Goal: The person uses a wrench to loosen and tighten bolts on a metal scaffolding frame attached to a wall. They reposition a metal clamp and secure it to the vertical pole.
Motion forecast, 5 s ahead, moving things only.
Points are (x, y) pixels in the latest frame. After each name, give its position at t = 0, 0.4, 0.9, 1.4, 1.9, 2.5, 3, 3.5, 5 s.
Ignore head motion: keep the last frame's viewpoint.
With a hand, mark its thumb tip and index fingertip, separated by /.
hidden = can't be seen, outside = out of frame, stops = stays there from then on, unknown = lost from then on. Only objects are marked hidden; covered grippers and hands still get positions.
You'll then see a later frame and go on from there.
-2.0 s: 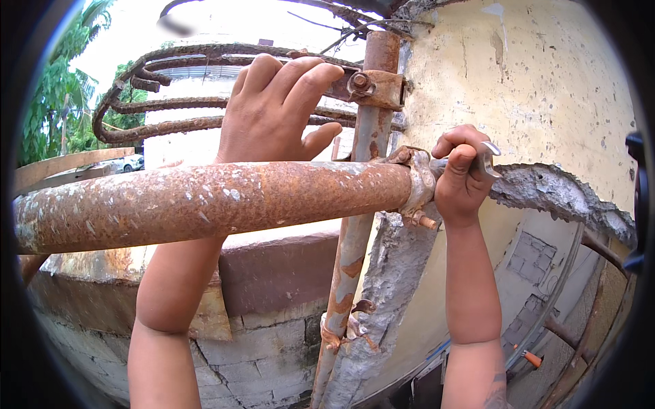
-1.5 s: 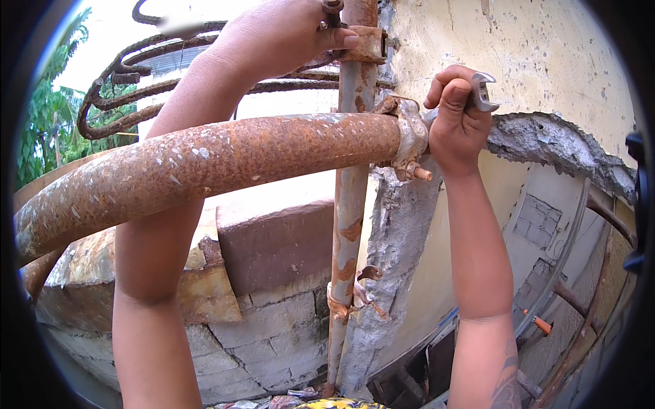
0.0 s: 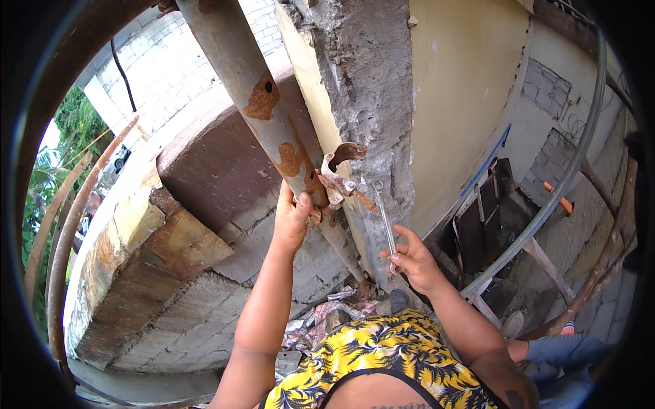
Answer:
steel combination wrench: (387, 227) (396, 211) (348, 214) (358, 152) (349, 153) (365, 139) (386, 169) (372, 176) (380, 188)
rusty swivel scaffold clamp: (334, 186) (330, 190) (331, 186) (326, 188) (325, 197) (328, 189) (336, 185) (337, 184) (331, 212)
left hand: (307, 196)/(306, 168) (307, 200)/(301, 172) (326, 206)/(309, 170) (343, 202)/(299, 175) (338, 201)/(301, 173) (335, 204)/(302, 175) (335, 203)/(305, 178) (333, 205)/(304, 180) (286, 193)/(313, 179)
right hand: (394, 255)/(391, 236) (385, 236)/(385, 225) (354, 224)/(361, 192) (334, 161)/(324, 161) (330, 173)/(327, 173) (340, 156)/(323, 156) (364, 169)/(366, 152) (361, 168)/(352, 160) (365, 202)/(359, 194)

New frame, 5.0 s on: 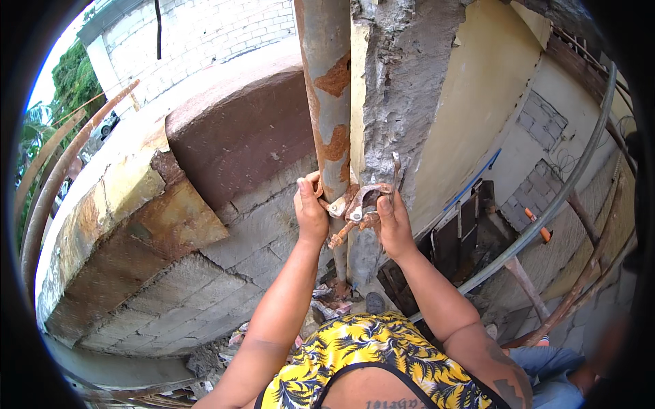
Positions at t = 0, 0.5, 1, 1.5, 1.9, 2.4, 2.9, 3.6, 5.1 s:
steel combination wrench: (395, 189) (391, 200) (388, 202) (389, 201) (397, 213) (415, 217) (422, 218) (375, 246) (309, 209)
left hand: (302, 180)/(327, 171) (314, 181)/(321, 174) (324, 182)/(328, 173) (289, 177)/(319, 166) (280, 213)/(295, 196) (315, 246)/(305, 228) (362, 260)/(354, 254) (395, 246)/(390, 233) (324, 207)/(319, 194)
right hand: (382, 200)/(371, 192) (370, 219)/(372, 201) (360, 223)/(368, 206) (370, 219)/(368, 205) (393, 215)/(379, 203) (402, 225)/(396, 219) (393, 225)/(392, 212) (383, 262)/(389, 222) (343, 229)/(338, 214)

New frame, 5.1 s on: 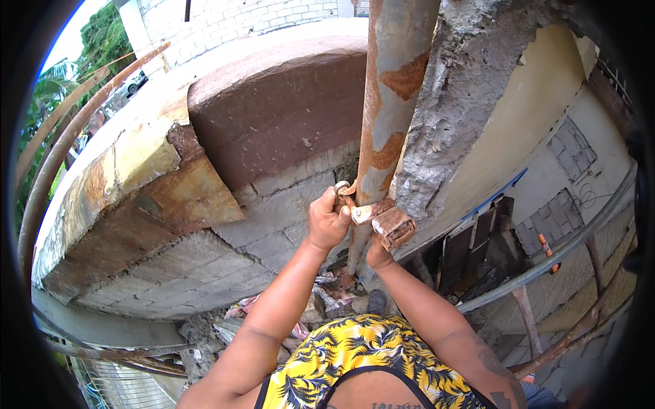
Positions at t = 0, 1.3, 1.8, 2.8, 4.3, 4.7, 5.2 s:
steel combination wrench: (336, 204) (312, 200) (314, 205) (295, 193) (296, 121) (377, 282) (418, 197)
left hand: (354, 206)/(349, 189) (309, 202)/(288, 218) (313, 207)/(303, 221) (308, 199)/(267, 206) (307, 126)/(283, 126) (363, 288)/(360, 282) (332, 165)/(365, 169)
right hand: (366, 228)/(363, 211) (363, 230)/(365, 213) (359, 230)/(361, 211) (374, 225)/(367, 208) (380, 220)/(359, 208) (414, 319)/(417, 254) (412, 178)/(394, 170)

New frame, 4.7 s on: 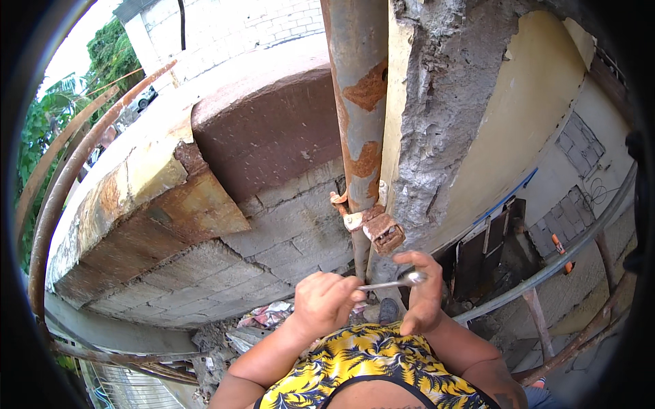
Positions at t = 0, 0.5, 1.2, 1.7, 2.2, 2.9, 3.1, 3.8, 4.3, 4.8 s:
steel combination wrench: (374, 286) (414, 203) (402, 203) (401, 211) (388, 324) (330, 203) (333, 200) (346, 204) (339, 205) (338, 200)
rusty swivel scaffold clamp: (370, 223) (376, 216) (371, 219) (366, 222) (364, 225) (378, 214) (379, 214) (381, 215) (388, 218) (394, 218)
left hand: (359, 292)/(356, 286) (330, 174)/(363, 178) (342, 175)/(356, 173) (344, 172)/(359, 170) (380, 326)/(381, 299) (334, 208)/(334, 201) (335, 205)/(335, 199) (352, 210)/(354, 199) (343, 210)/(342, 200) (336, 201)/(343, 201)
right hand: (406, 322)/(411, 258) (406, 184)/(391, 177) (393, 190)/(380, 186) (392, 196)/(383, 187) (391, 340)/(362, 288) (371, 235)/(374, 215) (366, 236)/(365, 221) (363, 235)/(368, 214) (367, 239)/(367, 218) (369, 237)/(371, 217)

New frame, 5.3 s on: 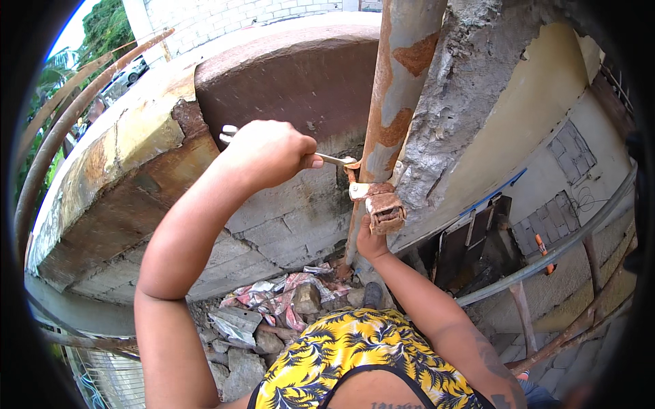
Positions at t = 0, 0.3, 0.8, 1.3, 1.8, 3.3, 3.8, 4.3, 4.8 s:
steel combination wrench: (299, 152) (329, 114) (300, 97) (389, 281) (405, 169) (395, 164) (396, 158) (393, 147) (395, 147)
rusty swivel scaffold clamp: (380, 199) (374, 198) (374, 198) (377, 202) (374, 200) (343, 178) stops
left hand: (318, 165)/(292, 161) (335, 133)/(327, 114) (301, 104)/(291, 128) (387, 293)/(375, 284) (418, 238)/(345, 170) (332, 180)/(348, 135) (340, 190)/(336, 159) (345, 188)/(327, 155) (347, 186)/(328, 156)
right hand: (357, 218)/(361, 199) (354, 220)/(354, 202) (361, 219)/(366, 202) (394, 288)/(377, 264) (399, 156)/(377, 161) (391, 150)/(370, 153) (391, 144)/(371, 150) (383, 132)/(362, 139) (378, 136)/(364, 140)

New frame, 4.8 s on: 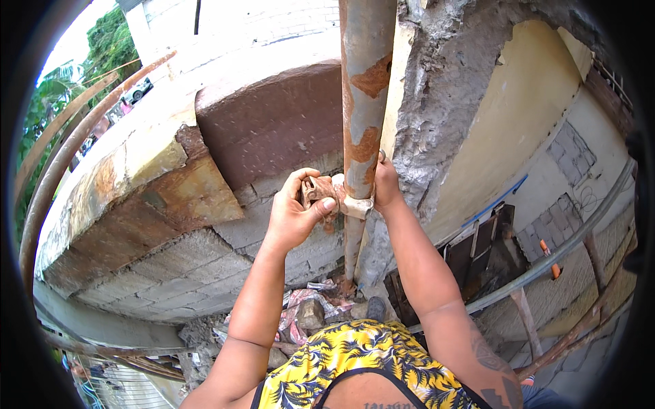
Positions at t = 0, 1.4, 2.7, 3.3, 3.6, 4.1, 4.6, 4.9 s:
steel combination wrench: (382, 163) (380, 165) (373, 188) (370, 188) (371, 186) (392, 224) (384, 214) (363, 190)
rusty swivel scaffold clamp: (334, 194) (334, 201) (323, 197) (328, 201) (327, 202) (328, 199) (319, 206) (320, 204)
left hand: (334, 200)/(318, 173) (318, 182)/(326, 192) (326, 193)/(333, 183) (343, 203)/(338, 190) (340, 219)/(337, 186) (345, 207)/(334, 188) (334, 210)/(329, 191) (332, 211)/(327, 190)
right hand: (366, 152)/(353, 157) (366, 155)/(352, 155) (362, 168)/(351, 177) (357, 158)/(347, 165) (358, 161)/(347, 165) (387, 208)/(383, 216) (390, 221)/(379, 223) (367, 197)/(358, 194)

